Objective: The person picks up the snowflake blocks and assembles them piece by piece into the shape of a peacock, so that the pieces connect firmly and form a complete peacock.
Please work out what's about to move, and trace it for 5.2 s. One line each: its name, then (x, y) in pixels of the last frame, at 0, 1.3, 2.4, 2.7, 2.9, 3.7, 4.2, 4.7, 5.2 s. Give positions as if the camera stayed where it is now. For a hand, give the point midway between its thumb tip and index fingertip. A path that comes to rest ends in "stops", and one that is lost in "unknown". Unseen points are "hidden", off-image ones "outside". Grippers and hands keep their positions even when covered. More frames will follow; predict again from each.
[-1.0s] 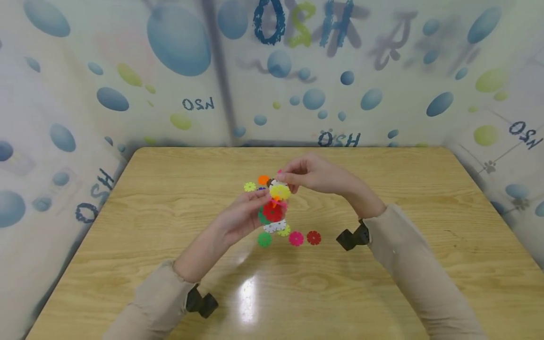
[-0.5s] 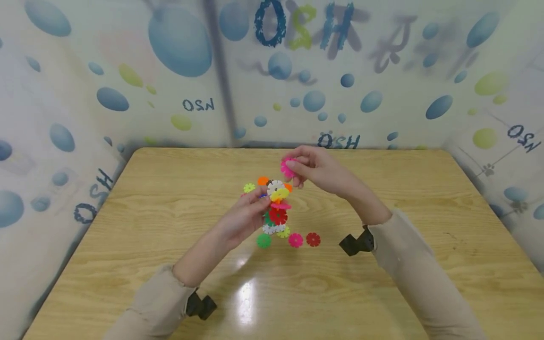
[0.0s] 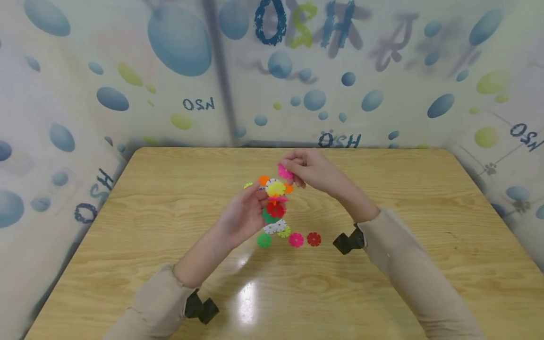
multicolored snowflake block assembly: (275, 200) (276, 200) (269, 190) (267, 189) (267, 188) (266, 187) (259, 183) (263, 186) (270, 195)
pink snowflake block: (286, 172) (282, 181) (286, 173) (284, 169) (285, 168) (282, 171) (275, 168) (259, 161) (267, 172)
red snowflake block: (314, 239) (314, 239) (314, 239) (314, 239) (314, 239) (314, 239) (314, 239) (312, 240) (301, 207)
left hand: (266, 187) (279, 189) (278, 182) (275, 179) (273, 179) (275, 179) (267, 175) (260, 172) (267, 180)
right hand: (275, 168) (273, 176) (282, 167) (281, 166) (283, 165) (282, 172) (277, 172) (303, 237) (295, 212)

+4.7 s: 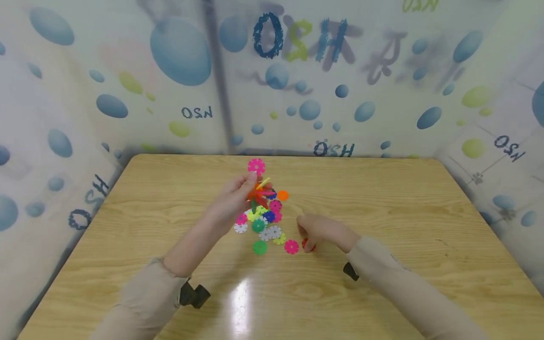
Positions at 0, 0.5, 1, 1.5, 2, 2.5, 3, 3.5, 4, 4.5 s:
multicolored snowflake block assembly: (259, 192) (267, 200) (267, 201) (268, 201) (267, 197) (266, 195) (266, 196) (254, 183) (255, 180) (251, 184)
pink snowflake block: (256, 167) (264, 178) (266, 178) (268, 177) (268, 176) (267, 175) (269, 178) (255, 164) (248, 162) (244, 168)
red snowflake block: (307, 246) (297, 213) (291, 180) (284, 182) (283, 187) (284, 185) (283, 189) (272, 172) (264, 164) (260, 168)
pink snowflake block: (292, 246) (292, 246) (292, 246) (292, 246) (292, 246) (292, 246) (292, 246) (292, 246) (290, 247) (289, 205)
left hand: (257, 178) (264, 186) (269, 188) (272, 189) (275, 189) (275, 190) (275, 193) (262, 177) (260, 174) (256, 176)
right hand: (299, 243) (291, 218) (283, 181) (277, 176) (275, 182) (279, 186) (276, 189) (275, 205) (283, 248) (283, 211)

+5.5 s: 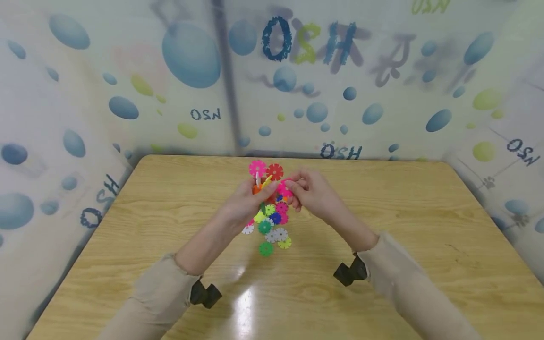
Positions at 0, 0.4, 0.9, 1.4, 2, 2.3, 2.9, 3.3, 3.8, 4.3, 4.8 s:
multicolored snowflake block assembly: (264, 185) (266, 185) (253, 184) (257, 185) (259, 184) (261, 183) (264, 182) (249, 172) (259, 178) (263, 175) (264, 175)
pink snowflake block: (258, 169) (261, 170) (244, 168) (241, 175) (243, 175) (245, 174) (247, 168) (229, 163) (235, 175) (241, 165) (239, 163)
red snowflake block: (275, 172) (278, 174) (260, 171) (254, 167) (258, 166) (260, 165) (263, 161) (243, 153) (246, 161) (248, 158) (251, 155)
pink snowflake block: (286, 189) (287, 192) (270, 185) (270, 172) (274, 171) (275, 171) (281, 167) (262, 157) (265, 159) (271, 169) (270, 157)
white snowflake block: (280, 234) (280, 234) (280, 234) (279, 231) (288, 189) (285, 189) (287, 185) (273, 175) (281, 173) (286, 179) (288, 172)
yellow snowflake block: (285, 243) (285, 243) (285, 243) (285, 243) (285, 243) (285, 243) (285, 243) (285, 243) (286, 219) (296, 187) (289, 188)
left hand: (271, 184) (275, 185) (253, 176) (260, 179) (267, 181) (270, 185) (275, 184) (261, 176) (268, 182) stops
right hand: (280, 185) (280, 187) (273, 211) (275, 229) (283, 189) stops

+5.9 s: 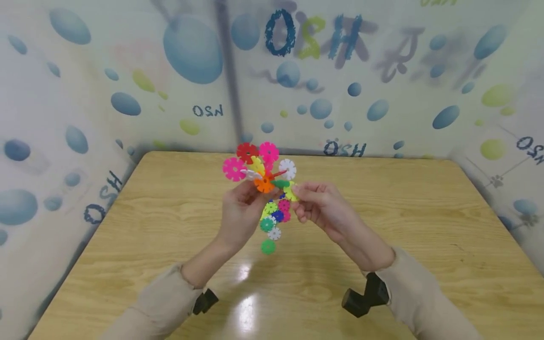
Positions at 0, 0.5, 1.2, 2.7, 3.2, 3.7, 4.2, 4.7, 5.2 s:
multicolored snowflake block assembly: (264, 180) (265, 184) (260, 185) (280, 194) (280, 192) (266, 193) (245, 184) (250, 182) (254, 182)
pink snowflake block: (235, 169) (234, 177) (224, 184) (280, 166) (275, 167) (248, 179) (219, 175) (222, 181) (225, 178)
red snowflake block: (247, 153) (246, 157) (238, 159) (297, 174) (292, 171) (264, 172) (233, 161) (234, 163) (239, 162)
pink snowflake block: (269, 152) (268, 155) (263, 153) (303, 195) (302, 189) (279, 180) (253, 161) (255, 158) (261, 158)
white snowflake block: (286, 169) (287, 172) (285, 169) (295, 214) (300, 207) (289, 196) (269, 178) (274, 170) (278, 172)
yellow snowflake block: (292, 191) (292, 195) (292, 192) (274, 221) (284, 219) (285, 214) (270, 195) (278, 190) (286, 190)
left hand: (271, 188) (272, 190) (269, 189) (271, 192) (282, 199) (279, 208) (264, 194) (265, 183) (268, 185)
right hand: (288, 194) (289, 198) (287, 199) (287, 179) (285, 173) (266, 167) (269, 191) (277, 191) (284, 187)

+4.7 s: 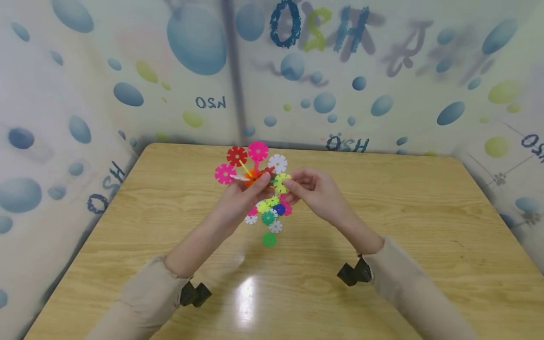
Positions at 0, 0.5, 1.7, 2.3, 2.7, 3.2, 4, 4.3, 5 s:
multicolored snowflake block assembly: (253, 176) (257, 175) (260, 180) (259, 177) (257, 178) (261, 179) (268, 179) stops
pink snowflake block: (225, 174) (228, 171) (229, 176) (230, 173) (229, 173) (233, 173) (241, 174) stops
red snowflake block: (237, 156) (242, 156) (242, 159) (243, 157) (241, 157) (248, 157) (254, 158) stops
pink snowflake block: (258, 151) (264, 152) (267, 156) (265, 153) (263, 154) (270, 156) (275, 155) stops
white snowflake block: (277, 164) (282, 166) (287, 170) (284, 166) (281, 167) (286, 169) (291, 168) stops
yellow snowflake block: (282, 183) (289, 184) (292, 185) (287, 182) (286, 184) (290, 187) (295, 190) stops
left hand: (268, 177) (271, 179) (272, 180) (272, 179) (270, 180) (271, 177) (276, 183) (277, 183) (280, 185)
right hand: (280, 185) (287, 181) (290, 188) (287, 186) (286, 178) (284, 172) (288, 171) (289, 168) (290, 174)

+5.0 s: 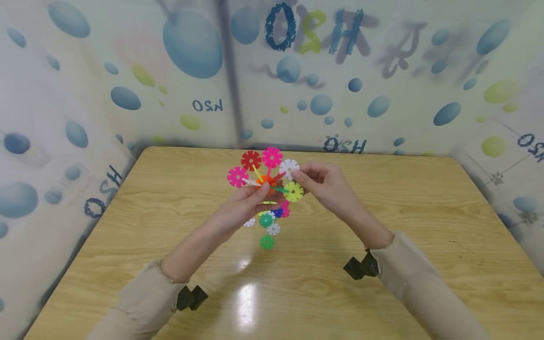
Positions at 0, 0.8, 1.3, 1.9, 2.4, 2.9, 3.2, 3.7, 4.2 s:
multicolored snowflake block assembly: (265, 181) (249, 173) (250, 172) (251, 172) (254, 171) (243, 171) (243, 169) (251, 172) (249, 172)
pink snowflake block: (238, 177) (221, 170) (223, 170) (223, 170) (225, 168) (214, 168) (215, 165) (221, 168) (220, 165)
red snowflake block: (251, 161) (231, 153) (233, 153) (234, 152) (235, 150) (225, 149) (227, 149) (232, 151) (232, 148)
pink snowflake block: (272, 158) (250, 148) (251, 147) (253, 146) (256, 144) (246, 144) (246, 142) (253, 145) (254, 144)
white snowflake block: (289, 169) (269, 158) (270, 157) (272, 156) (276, 155) (266, 154) (265, 150) (272, 153) (272, 155)
yellow snowflake block: (293, 191) (275, 177) (276, 175) (279, 173) (282, 173) (272, 174) (273, 171) (280, 173) (278, 175)
white snowflake block: (273, 229) (273, 229) (272, 227) (298, 181) (294, 174) (294, 179) (289, 178) (292, 184) (293, 186)
left hand: (276, 187) (258, 175) (257, 174) (260, 173) (267, 174) (265, 176) (266, 173) (274, 176) (271, 178)
right hand: (286, 176) (281, 190) (267, 229) (290, 185) (286, 176) (285, 183) (283, 183) (285, 192) (286, 193)

